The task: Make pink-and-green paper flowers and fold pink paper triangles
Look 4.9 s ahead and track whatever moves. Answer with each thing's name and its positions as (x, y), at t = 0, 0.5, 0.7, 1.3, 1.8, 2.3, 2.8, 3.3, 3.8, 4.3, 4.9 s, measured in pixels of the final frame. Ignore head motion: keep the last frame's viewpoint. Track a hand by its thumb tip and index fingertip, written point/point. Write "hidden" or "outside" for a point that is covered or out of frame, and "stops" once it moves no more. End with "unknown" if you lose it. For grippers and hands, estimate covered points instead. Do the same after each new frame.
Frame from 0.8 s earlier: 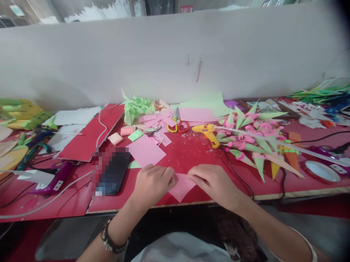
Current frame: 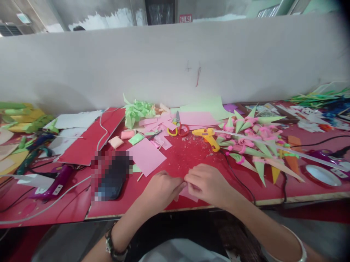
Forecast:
folded pink paper triangle: (188, 192) (177, 177) (178, 171) (180, 171) (173, 173) (175, 165) (172, 162) (175, 160) (176, 164) (175, 168) (173, 168)
left hand: (182, 184)/(174, 193) (164, 173)/(161, 194) (167, 171)/(170, 185) (187, 188)/(171, 158) (160, 167)/(163, 168) (174, 179)/(175, 178) (168, 166)/(168, 177) (172, 168)/(173, 176) (174, 173)/(174, 175) (178, 176)/(177, 175) (173, 168)/(175, 170)
right hand: (191, 180)/(192, 186) (205, 166)/(201, 166) (189, 177)/(184, 167) (182, 175)/(180, 159) (185, 183)/(179, 162) (187, 168)/(188, 177) (182, 170)/(180, 165) (180, 168)/(178, 173) (177, 171)/(175, 169) (177, 174)/(173, 171) (180, 167)/(179, 161)

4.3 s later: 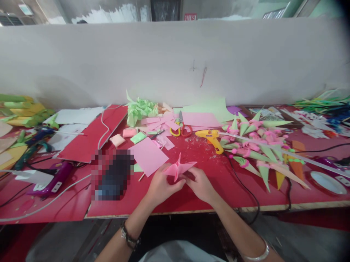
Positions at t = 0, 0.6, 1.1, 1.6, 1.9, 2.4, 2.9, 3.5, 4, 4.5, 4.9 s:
folded pink paper triangle: (178, 169) (176, 169) (175, 170) (169, 169) (171, 171) (171, 171) (173, 167) (179, 169) (179, 168) (178, 173) (182, 173)
left hand: (181, 177)/(180, 176) (177, 169)/(179, 171) (177, 169)/(180, 169) (174, 164)/(172, 171) (175, 166)/(172, 173) (175, 166)/(174, 175) (178, 175)/(171, 191) (171, 170)/(175, 183) (174, 168)/(173, 183) (172, 169)/(170, 184) (175, 170)/(178, 187)
right hand: (180, 175)/(176, 172) (184, 168)/(182, 162) (184, 167)/(178, 160) (181, 175)/(174, 164) (184, 172)/(180, 169) (181, 167)/(180, 176) (182, 169)/(179, 172) (182, 167)/(182, 178) (181, 176)/(180, 160) (180, 183)/(174, 172) (180, 172)/(178, 172)

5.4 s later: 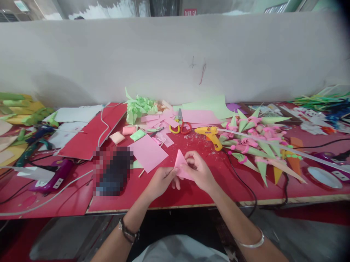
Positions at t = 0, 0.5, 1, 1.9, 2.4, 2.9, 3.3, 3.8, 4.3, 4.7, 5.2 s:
folded pink paper triangle: (182, 166) (180, 167) (183, 163) (186, 168) (185, 167) (184, 161) (185, 167) (181, 151) (180, 143) stops
pink paper sheet: (149, 153) (149, 153) (149, 153) (149, 153) (149, 153) (149, 153) (149, 153) (148, 150) (150, 157) (144, 160) (145, 156)
left hand: (179, 169)/(180, 183) (177, 167)/(178, 183) (179, 170)/(185, 182) (182, 171)/(182, 183) (182, 171)/(180, 183) (182, 167)/(181, 179) (179, 173)/(176, 187) (164, 168)/(163, 161) (161, 193)/(161, 172) (159, 200)/(161, 177) (156, 195)/(159, 178)
right hand: (182, 164)/(185, 161) (187, 166)/(178, 166) (184, 169)/(185, 174) (183, 168)/(182, 171) (183, 162)/(185, 172) (187, 160)/(188, 176) (187, 169)/(193, 178) (187, 150)/(187, 161) (182, 170)/(173, 159) (157, 165)/(154, 149) (161, 155)/(155, 143)

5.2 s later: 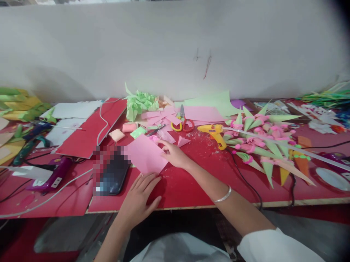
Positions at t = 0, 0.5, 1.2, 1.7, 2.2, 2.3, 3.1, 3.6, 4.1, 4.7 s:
pink paper sheet: (146, 155) (197, 179) (195, 168) (191, 163) (190, 162) (189, 162) (190, 162) (190, 163) (190, 163) (193, 164)
left hand: (157, 196)/(161, 178) (179, 187)/(178, 165) (184, 182)/(185, 162) (183, 179)/(185, 164) (183, 179)/(182, 161) (183, 179)/(182, 161) (184, 181)/(182, 161) (184, 184)/(183, 163) (183, 186)/(187, 169) (180, 189)/(186, 167)
right hand: (162, 154)/(156, 142) (216, 184)/(200, 173) (214, 180)/(207, 181) (194, 165)/(196, 170) (189, 162)/(193, 167) (189, 162)/(193, 166) (189, 160)/(193, 165) (188, 160)/(193, 165) (191, 160)/(193, 164) (192, 192)/(182, 187)

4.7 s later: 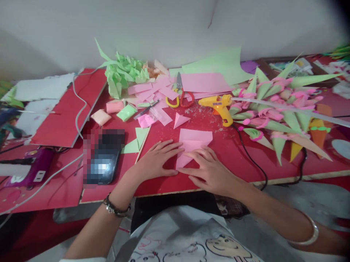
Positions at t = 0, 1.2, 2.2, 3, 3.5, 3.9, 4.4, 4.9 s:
pink paper sheet: (192, 148) (191, 148) (195, 167) (195, 172) (192, 163) (193, 161) (192, 159) (189, 162)
left hand: (178, 173)/(185, 150) (186, 175)/(188, 147) (198, 190)/(199, 184) (178, 183)/(188, 177) (185, 176)/(181, 175) (181, 171)/(179, 166) (181, 180)/(191, 174) (162, 183)/(175, 176)
right hand: (191, 176)/(180, 171) (207, 153)/(198, 142) (208, 187)/(203, 185) (206, 180)/(194, 172) (196, 173)/(197, 173) (195, 166)/(199, 166) (195, 166)/(197, 164) (198, 176)/(185, 174)

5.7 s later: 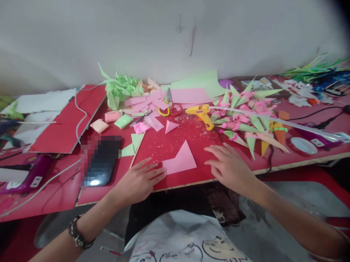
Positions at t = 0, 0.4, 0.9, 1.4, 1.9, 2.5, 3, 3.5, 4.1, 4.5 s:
pink paper sheet: (182, 161) (181, 160) (188, 162) (189, 162) (189, 163) (188, 163) (188, 165) (187, 165) (179, 158) (179, 154)
pink paper strip: hidden hidden hidden hidden hidden (197, 161) (204, 162) (206, 154) (144, 108) hidden
left hand: (155, 185)/(167, 176) (159, 181)/(167, 170) (178, 165)/(179, 161) (183, 163)/(183, 149) (184, 162)/(184, 149) (184, 163)/(184, 149) (184, 162)/(184, 148) (189, 159)/(188, 156) (143, 110)/(142, 116) unknown
right hand: (211, 166)/(201, 163) (189, 164)/(182, 159) (194, 147)/(187, 155) (192, 151)/(191, 152) (197, 154)/(192, 155) (197, 161)/(194, 156) (208, 165)/(202, 167) (210, 155)/(204, 155) (183, 165)/(182, 145) (188, 158)/(182, 147)

